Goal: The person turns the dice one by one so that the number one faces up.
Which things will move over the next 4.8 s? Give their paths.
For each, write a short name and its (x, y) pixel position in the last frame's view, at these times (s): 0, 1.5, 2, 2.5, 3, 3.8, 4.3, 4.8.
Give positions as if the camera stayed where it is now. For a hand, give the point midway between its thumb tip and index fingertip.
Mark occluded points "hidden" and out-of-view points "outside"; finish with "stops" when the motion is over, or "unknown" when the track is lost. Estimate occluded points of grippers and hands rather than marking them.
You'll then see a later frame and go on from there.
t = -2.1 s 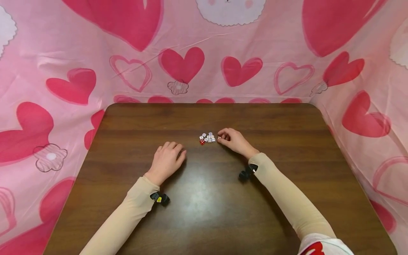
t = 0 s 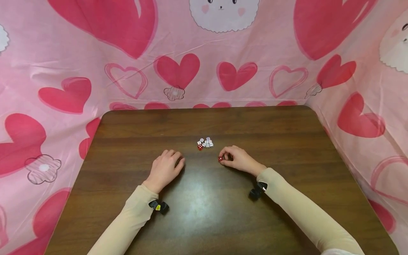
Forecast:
left hand: (182, 160) (201, 148) (200, 149) stops

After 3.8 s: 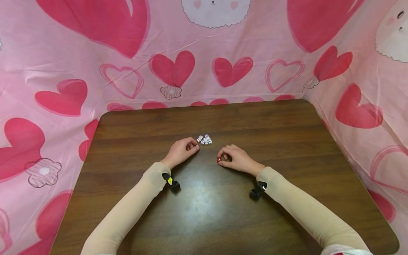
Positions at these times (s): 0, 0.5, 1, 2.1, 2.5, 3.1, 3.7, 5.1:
red die: (196, 145) (197, 147) (198, 147) (202, 158) (207, 162) stops
left hand: (198, 148) (198, 148) (198, 149) (203, 160) (208, 164) stops
right hand: (219, 162) (218, 162) (218, 162) (218, 163) (215, 165) (213, 164) (213, 164) (211, 144)

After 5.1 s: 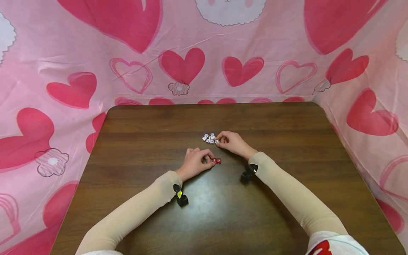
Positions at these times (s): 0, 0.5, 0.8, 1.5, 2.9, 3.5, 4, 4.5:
white die: (217, 142) (218, 142) (219, 141) (219, 140) (219, 145) (223, 158) stops
right hand: (217, 143) (217, 142) (218, 143) (218, 144) (218, 146) (223, 161) stops

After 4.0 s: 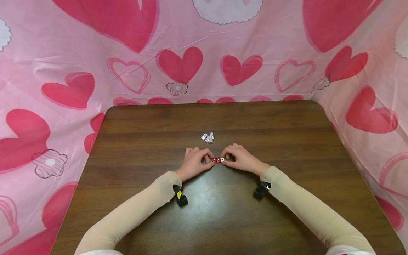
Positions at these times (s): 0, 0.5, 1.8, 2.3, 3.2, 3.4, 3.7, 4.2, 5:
white die: (203, 137) (203, 137) (203, 139) (203, 139) (203, 140) (203, 140) (203, 142) (204, 149) (209, 160)
left hand: (214, 163) (210, 161) (203, 141) (203, 142) (204, 142) (204, 143) (204, 144) (204, 151) (209, 163)

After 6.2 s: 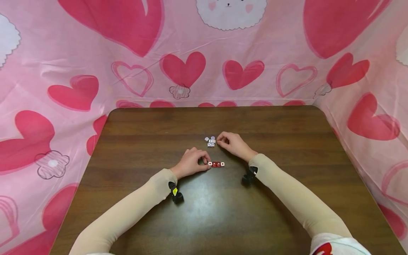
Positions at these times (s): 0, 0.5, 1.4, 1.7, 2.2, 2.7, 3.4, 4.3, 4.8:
white die: (214, 141) (214, 141) (217, 143) (217, 142) (217, 142) (218, 143) (217, 144) (223, 155) (227, 163)
right hand: (217, 143) (213, 142) (217, 144) (216, 143) (216, 143) (216, 144) (216, 145) (224, 157) (228, 166)

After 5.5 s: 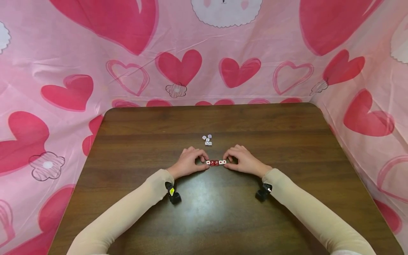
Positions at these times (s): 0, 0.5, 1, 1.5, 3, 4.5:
left hand: (208, 165) (198, 143) (205, 136) (203, 138) (202, 140) (200, 144)

